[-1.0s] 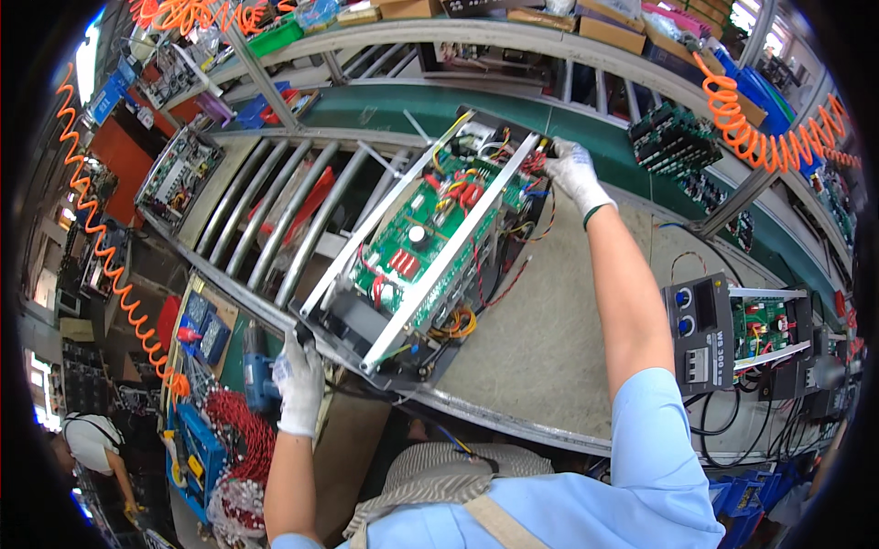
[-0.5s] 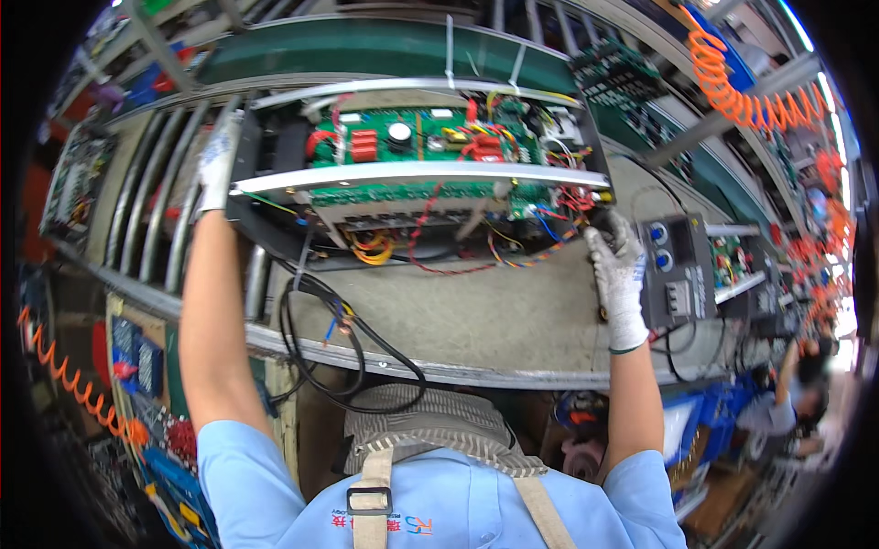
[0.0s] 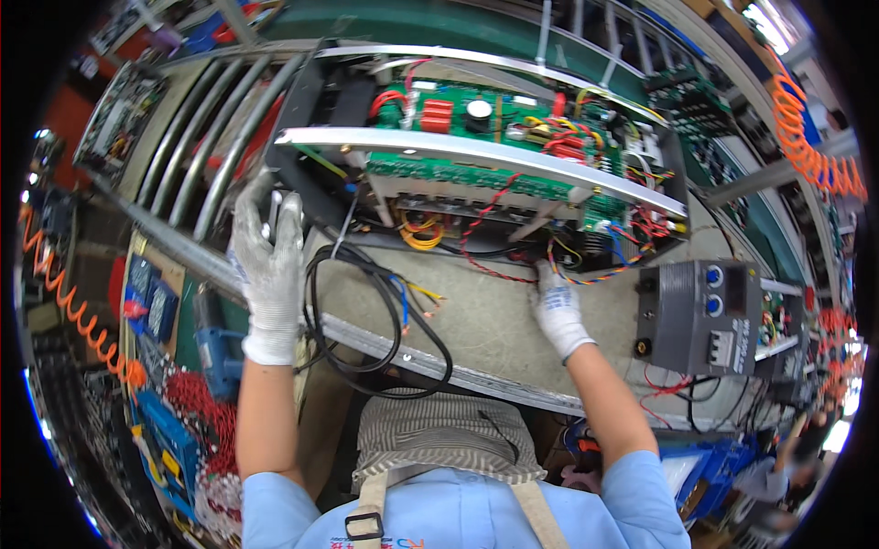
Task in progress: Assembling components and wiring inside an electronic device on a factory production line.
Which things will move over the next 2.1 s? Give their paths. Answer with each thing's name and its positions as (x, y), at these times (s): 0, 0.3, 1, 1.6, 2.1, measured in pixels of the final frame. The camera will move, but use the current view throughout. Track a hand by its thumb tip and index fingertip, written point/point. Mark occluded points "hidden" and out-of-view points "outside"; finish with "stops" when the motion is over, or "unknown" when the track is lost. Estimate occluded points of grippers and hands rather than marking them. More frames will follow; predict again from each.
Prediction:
coiled black power cable: (364, 316) (367, 322) (321, 299) stops
red and black twisted wire: (464, 247) (491, 246) (548, 296) (547, 296) (544, 289)
small silver metal tool: (273, 217) hidden hidden (422, 409) (389, 416)
left hand: (286, 200)/(271, 180) (420, 282)/(414, 277) (446, 325)/(442, 286) (426, 404)/(419, 385) (394, 413)/(395, 402)
right hand: (534, 290)/(538, 265) (546, 295)/(549, 285) (456, 243)/(456, 239) (482, 215)/(489, 225) (492, 223)/(496, 227)

